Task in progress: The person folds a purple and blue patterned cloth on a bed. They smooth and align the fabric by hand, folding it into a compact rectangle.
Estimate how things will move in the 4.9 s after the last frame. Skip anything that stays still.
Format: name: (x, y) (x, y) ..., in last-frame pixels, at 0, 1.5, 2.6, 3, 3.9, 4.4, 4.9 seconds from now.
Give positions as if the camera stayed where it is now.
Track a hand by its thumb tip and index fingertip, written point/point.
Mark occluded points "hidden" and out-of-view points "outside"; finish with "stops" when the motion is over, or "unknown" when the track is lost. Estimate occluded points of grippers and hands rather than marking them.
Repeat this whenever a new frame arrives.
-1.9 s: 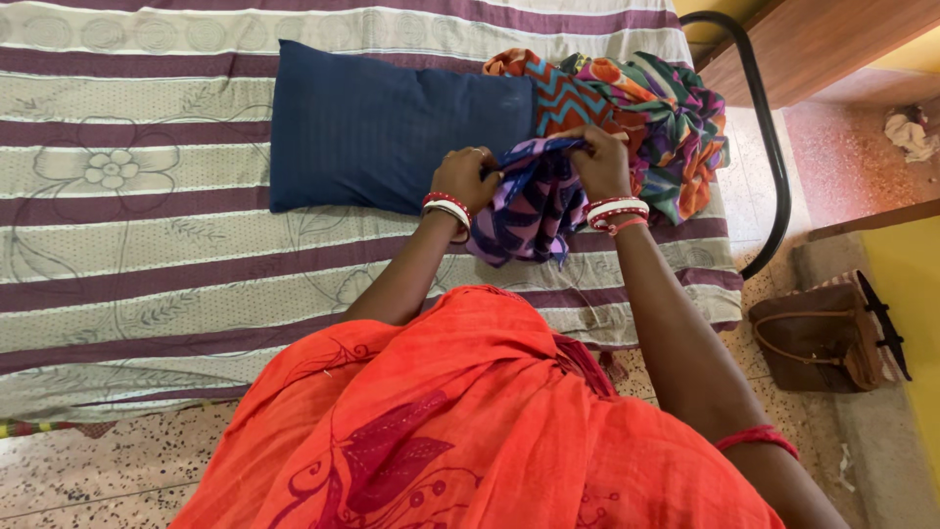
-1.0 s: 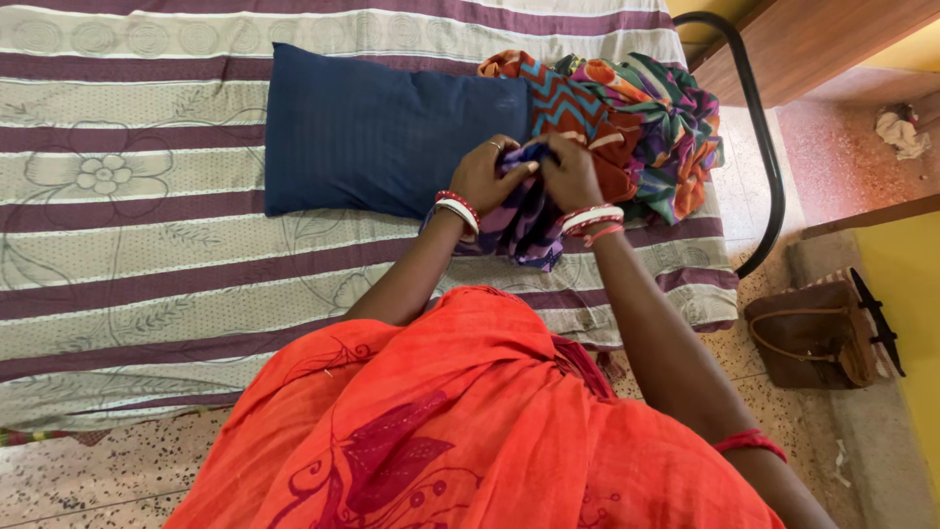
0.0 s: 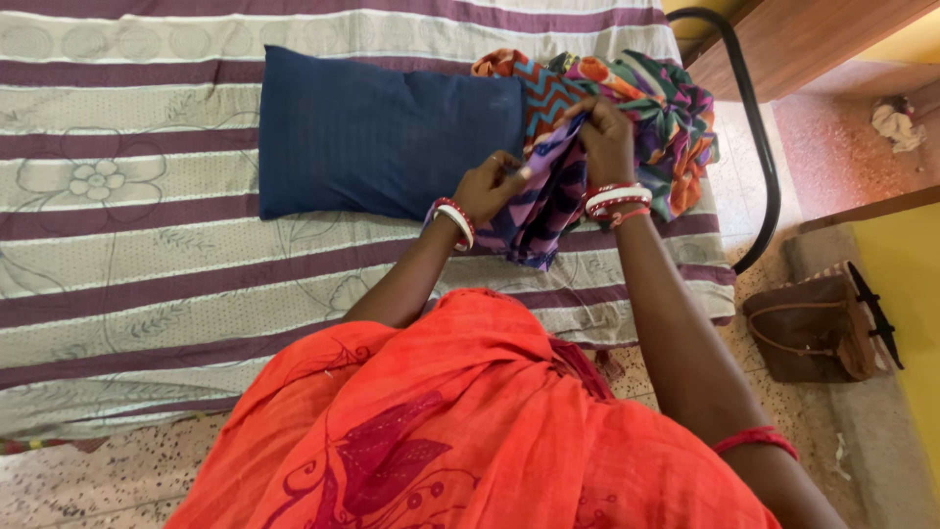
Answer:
purple and blue patterned cloth: (540, 198) (521, 215) (536, 195) (515, 203) (491, 202) (454, 152) (431, 120)
left hand: (521, 177)/(512, 170) (530, 156)/(524, 147) (565, 120)/(554, 100) (492, 149)/(486, 138) (459, 155)/(454, 153) (397, 123)/(396, 110) (387, 107)/(368, 87)
right hand: (575, 124)/(571, 114) (535, 167)/(539, 154) (567, 128)/(571, 109) (554, 150)/(557, 126) (531, 150)/(534, 134) (486, 124)/(480, 99) (462, 113)/(466, 67)

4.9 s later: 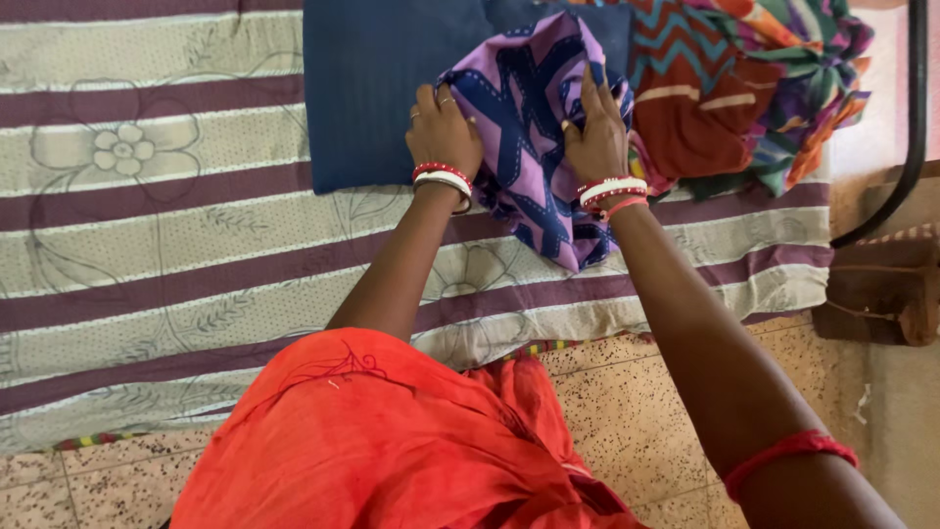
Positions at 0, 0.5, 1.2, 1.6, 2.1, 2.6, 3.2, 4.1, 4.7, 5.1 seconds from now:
purple and blue patterned cloth: (529, 140) (503, 115) (476, 134) (467, 135) (465, 141) (461, 135) (475, 126) (490, 123) (509, 115) (518, 119)
left hand: (468, 120)/(442, 88) (448, 69)/(409, 40) (447, 39)/outside (448, 60)/(429, 19) (441, 62)/(424, 22) (441, 63)/(425, 23) (444, 61)/(430, 26) (466, 106)/(447, 73) (449, 107)/(436, 82) (436, 117)/(433, 84)
right hand: (570, 127)/(591, 65) (531, 62)/(544, 0) (483, 48)/outside (465, 58)/(470, 11) (456, 54)/(465, 9) (455, 56)/(464, 11) (521, 88)/(543, 52) (538, 147)/(558, 121) (612, 148)/(609, 120) (529, 134)/(545, 111)

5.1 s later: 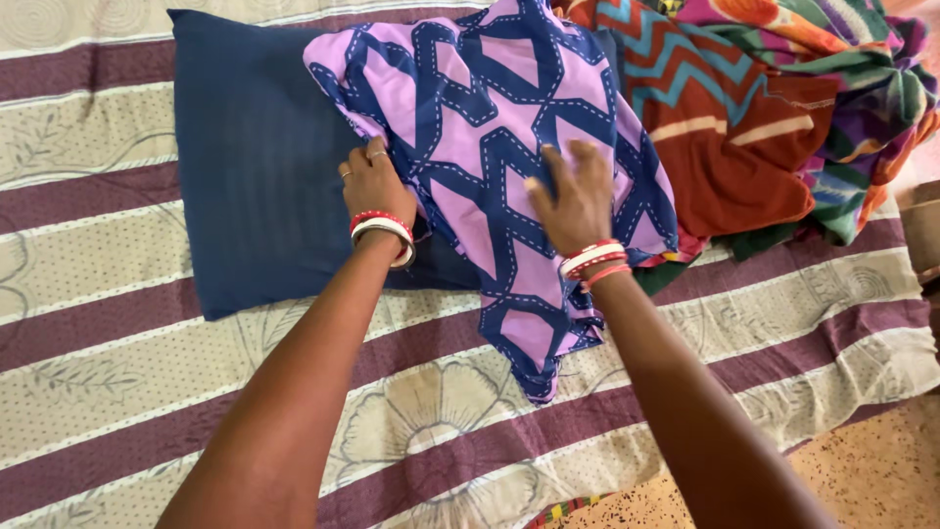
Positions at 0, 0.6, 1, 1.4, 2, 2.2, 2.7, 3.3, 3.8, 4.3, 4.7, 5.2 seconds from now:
purple and blue patterned cloth: (507, 169) (509, 158) (512, 167) (500, 172) (488, 183) (493, 190) (476, 175) (495, 189) (480, 187) (480, 197) (484, 205) (467, 193)
left hand: (392, 186)/(379, 143) (397, 131)/(390, 114) (451, 202)/(437, 188) (419, 168)/(411, 164) (357, 122)/(349, 109) (390, 123)/(352, 78) (517, 251)/(535, 187) (471, 256)/(468, 178) (538, 221)/(561, 196) (513, 184)/(515, 181) (499, 179)/(503, 162) (433, 187)/(432, 168)
right hand: (529, 187)/(546, 152) (469, 218)/(490, 189) (471, 186)/(474, 186) (517, 205)/(530, 151) (576, 160)/(579, 170) (600, 184)/(606, 169) (570, 215)/(590, 219) (614, 231)/(636, 202) (593, 240)/(595, 232) (658, 255)/(650, 256) (556, 259)/(600, 196) (535, 252)/(552, 223)

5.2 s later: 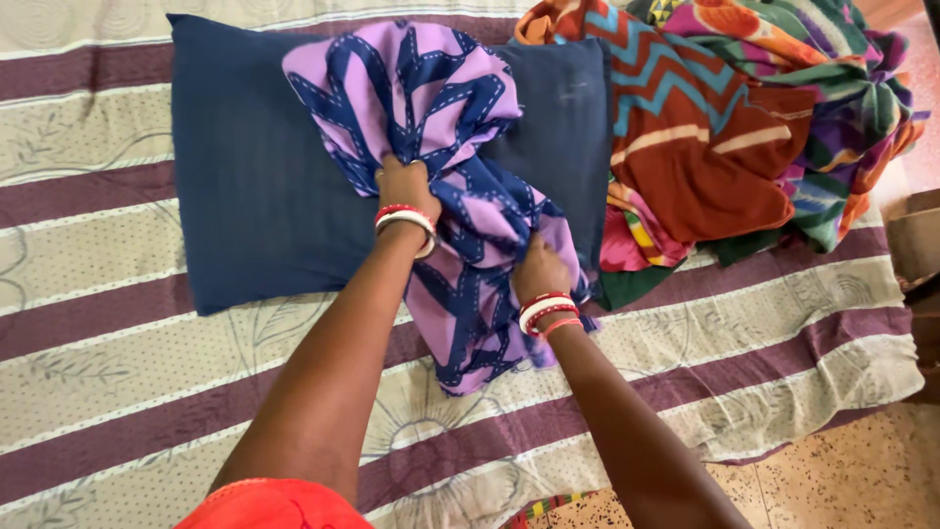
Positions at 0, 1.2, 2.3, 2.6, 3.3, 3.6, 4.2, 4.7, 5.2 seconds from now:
purple and blue patterned cloth: (455, 198) (511, 139) (444, 150) (444, 164) (433, 180) (436, 183) (437, 176) (457, 191) (472, 218)
left hand: (421, 192)/(421, 173) (423, 202)/(430, 183) (338, 185)/(304, 169) (310, 163)/(301, 154) (344, 214)/(309, 147) (347, 225)/(297, 154) (351, 226)/(297, 154) (353, 227)/(305, 157) (331, 217)/(301, 173)
right hand: (522, 258)/(539, 230) (578, 246)/(552, 213) (466, 198)/(458, 169) (441, 248)/(435, 239) (412, 184)/(403, 168) (408, 172)/(394, 119) (391, 105)/(389, 71) (402, 164)/(409, 144) (408, 231)/(405, 205)

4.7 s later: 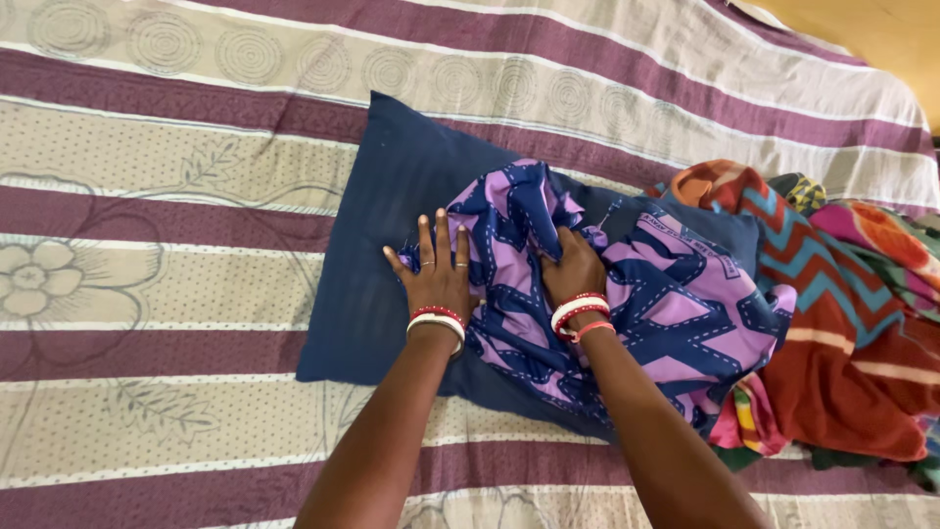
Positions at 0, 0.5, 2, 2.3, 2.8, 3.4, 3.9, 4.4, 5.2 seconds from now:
purple and blue patterned cloth: (595, 294) (605, 326) (592, 287) (582, 249) (587, 239) (592, 253) (580, 263) (559, 257) (565, 267)
left hand: (483, 298)/(461, 225) (471, 286)/(455, 239) (492, 207)/(488, 195) (478, 105)/(464, 66) (463, 225)/(442, 181) (447, 224)/(426, 217) (373, 227)/(363, 232) (457, 247)/(460, 235) (485, 269)/(461, 226)
right hand: (544, 251)/(556, 235) (532, 315)/(538, 291) (621, 265)/(635, 258) (666, 205)/(685, 181) (582, 264)/(593, 236) (542, 249)/(552, 221) (509, 236)/(519, 228) (531, 231)/(534, 209) (529, 219)/(547, 181)

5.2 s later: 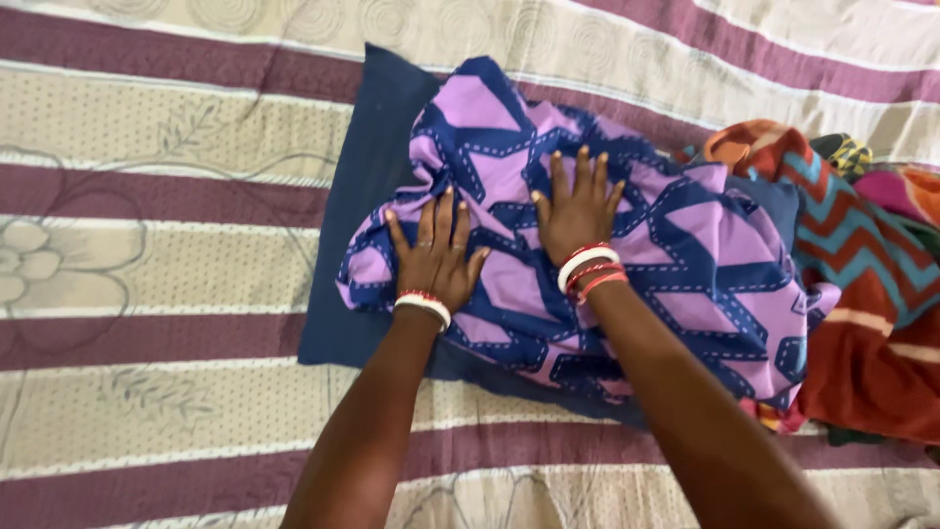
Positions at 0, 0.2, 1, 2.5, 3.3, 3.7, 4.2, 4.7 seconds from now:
purple and blue patterned cloth: (573, 250) (570, 252) (572, 242) (554, 254) (551, 250) (555, 249) (554, 257) (556, 261)
left hand: (486, 250)/(460, 202) (482, 254)/(458, 207) (479, 254)/(457, 205) (446, 154)/(433, 126) (526, 257)/(522, 206) (517, 254)/(513, 206) stops
right hand: (535, 195)/(557, 152) (532, 194)/(562, 157) (582, 149)/(587, 135) (534, 234)/(565, 192) (541, 239)/(574, 195) (669, 241)/(668, 204) (606, 320)/(613, 304) (629, 274)/(700, 239)

